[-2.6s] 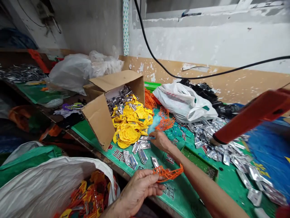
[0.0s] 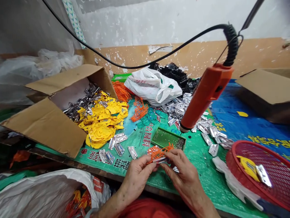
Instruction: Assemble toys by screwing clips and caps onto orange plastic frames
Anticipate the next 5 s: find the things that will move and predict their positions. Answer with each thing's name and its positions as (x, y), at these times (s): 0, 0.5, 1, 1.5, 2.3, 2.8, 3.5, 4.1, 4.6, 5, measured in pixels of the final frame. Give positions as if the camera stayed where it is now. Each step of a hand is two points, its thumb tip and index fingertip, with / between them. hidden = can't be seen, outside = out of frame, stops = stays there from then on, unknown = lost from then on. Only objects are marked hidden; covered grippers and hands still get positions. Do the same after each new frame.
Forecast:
orange plastic frame: (159, 153) (160, 155) (163, 161) (162, 164) (163, 165) (165, 167) (165, 170) (160, 166) (160, 171) (159, 184)
silver clip: (160, 160) (166, 168) (164, 175) (162, 181) (165, 180) hidden hidden (160, 182) (165, 187) (162, 195)
left hand: (157, 163)/(162, 162) (160, 171)/(165, 167) (157, 175)/(165, 171) (154, 179)/(164, 174) (156, 178)/(164, 176) (159, 181)/(165, 177) (160, 184)/(166, 183) (158, 181)/(166, 183) (157, 186)/(161, 191) (163, 197)/(165, 209)
right hand: (164, 163)/(162, 155) (171, 169)/(170, 170) (173, 174)/(170, 173) (172, 177)/(170, 179) (173, 177)/(169, 175) (177, 179)/(171, 179) (176, 184)/(172, 182) (169, 182)/(164, 184) (162, 185)/(165, 191) (161, 198)/(161, 200)

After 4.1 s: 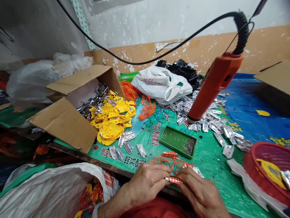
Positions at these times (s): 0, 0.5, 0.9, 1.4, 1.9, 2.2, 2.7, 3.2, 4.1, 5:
orange plastic frame: (171, 165) (172, 170) (171, 183) (173, 182) (172, 181) (167, 181) (174, 176) (168, 165) stops
silver clip: (173, 180) (174, 185) (171, 192) (176, 181) (173, 174) (172, 176) (173, 170) (167, 161) (165, 159) (165, 159)
orange electric screwdriver: (213, 88) (213, 88) (213, 88) (213, 88) (213, 88) (213, 88) (213, 88) (191, 99) (180, 106) (195, 97)
left hand: (169, 179)/(177, 182) (168, 184)/(172, 190) (176, 196)/(178, 208) (180, 189)/(178, 206) (175, 177)/(180, 180) (175, 180)/(179, 188) (175, 175)/(179, 178) (169, 164)/(172, 170) (166, 161)/(169, 169) (165, 162)/(170, 168)
right hand: (181, 181)/(176, 183) (174, 184)/(177, 190) (174, 197)/(173, 199) (179, 190)/(179, 190) (188, 181)/(187, 173) (179, 180)/(173, 179) (209, 116)/(240, 88) (171, 109)/(176, 109) (164, 115)/(169, 116) (173, 109)/(177, 107)

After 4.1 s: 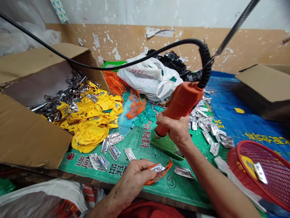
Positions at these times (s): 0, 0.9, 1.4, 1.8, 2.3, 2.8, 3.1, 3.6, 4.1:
orange plastic frame: (160, 173) (159, 174) (157, 177) (156, 178) (157, 180) (157, 179) (157, 180) stops
orange electric screwdriver: (179, 108) (204, 99) (241, 134) (244, 129) (246, 130) (246, 131) (243, 130) (243, 132) (245, 135)
left hand: (159, 172)/(162, 179) (158, 173)/(163, 179) (159, 174)/(162, 178) (160, 175)/(162, 179) (163, 177)/(163, 182) (163, 177)/(163, 179) (161, 177)/(163, 177) (162, 177)/(163, 181) (163, 177)/(162, 181)
right hand: (157, 118)/(163, 118) (169, 112)/(174, 108) (193, 159)/(193, 127) (181, 160)/(188, 158) (172, 162)/(186, 166) (174, 162)/(192, 167) (172, 164)/(191, 176) (170, 164)/(184, 175) (174, 166)/(186, 173)

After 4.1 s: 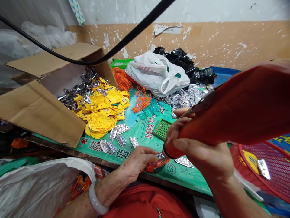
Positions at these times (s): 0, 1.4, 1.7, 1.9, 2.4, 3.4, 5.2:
orange plastic frame: (158, 163) (160, 169) stops
silver clip: (160, 155) (164, 161) (163, 161) (163, 160) (162, 159) (163, 161) (163, 161)
orange electric screwdriver: (231, 113) (249, 124) (250, 125) (250, 126) (250, 127) (250, 125) (272, 151)
left hand: (163, 159)/(162, 163) (163, 166)/(164, 167) (163, 164)/(164, 166) (164, 165)/(164, 167) (163, 165)/(164, 166) (161, 167)/(165, 169) (166, 168)/(167, 169)
right hand: (171, 140)/(180, 146) (186, 148)/(188, 131) (185, 146)/(189, 120) (186, 148)/(190, 120) (186, 149)/(190, 120) (190, 150)/(190, 119) (205, 168)/(201, 128)

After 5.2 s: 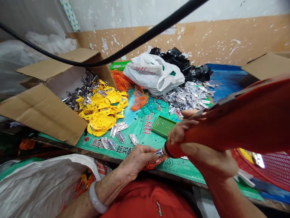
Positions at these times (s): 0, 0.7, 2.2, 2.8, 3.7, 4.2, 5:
orange plastic frame: (156, 160) (156, 159) (155, 160) (158, 151) (163, 147) (161, 150) (159, 148)
silver clip: (159, 153) (159, 152) (158, 151) (156, 149) (160, 149) (159, 150) (158, 146)
orange electric screwdriver: (232, 124) (219, 120) (223, 117) (195, 92) (177, 96) (175, 97) (193, 101)
left hand: (162, 158)/(163, 159) (162, 157)/(162, 160) (161, 159)/(154, 161) (158, 153)/(164, 155) (156, 153)/(157, 161) (153, 151)/(155, 158) (154, 146)/(156, 152)
right hand: (184, 143)/(184, 114) (181, 140)/(180, 127) (176, 144)/(175, 125) (170, 103)/(173, 102) (158, 105)/(161, 104) (156, 106)/(160, 105) (180, 108)/(188, 86)

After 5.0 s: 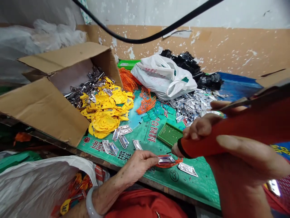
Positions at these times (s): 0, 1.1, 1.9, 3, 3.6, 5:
silver clip: (166, 159) (164, 162) (163, 161) (166, 167) (166, 168) (162, 155)
orange electric screwdriver: (238, 128) (236, 128) (237, 122) (238, 131) (236, 127) (245, 138)
left hand: (161, 160)/(162, 166) (164, 161)/(162, 168) (163, 159)/(164, 166) (165, 157)/(167, 160) (164, 158)/(167, 160) (160, 156)/(159, 165)
right hand: (217, 133)/(228, 107) (184, 151)/(186, 139) (176, 149)/(181, 134) (202, 142)/(208, 116) (195, 143)/(198, 114) (204, 152)/(208, 122)

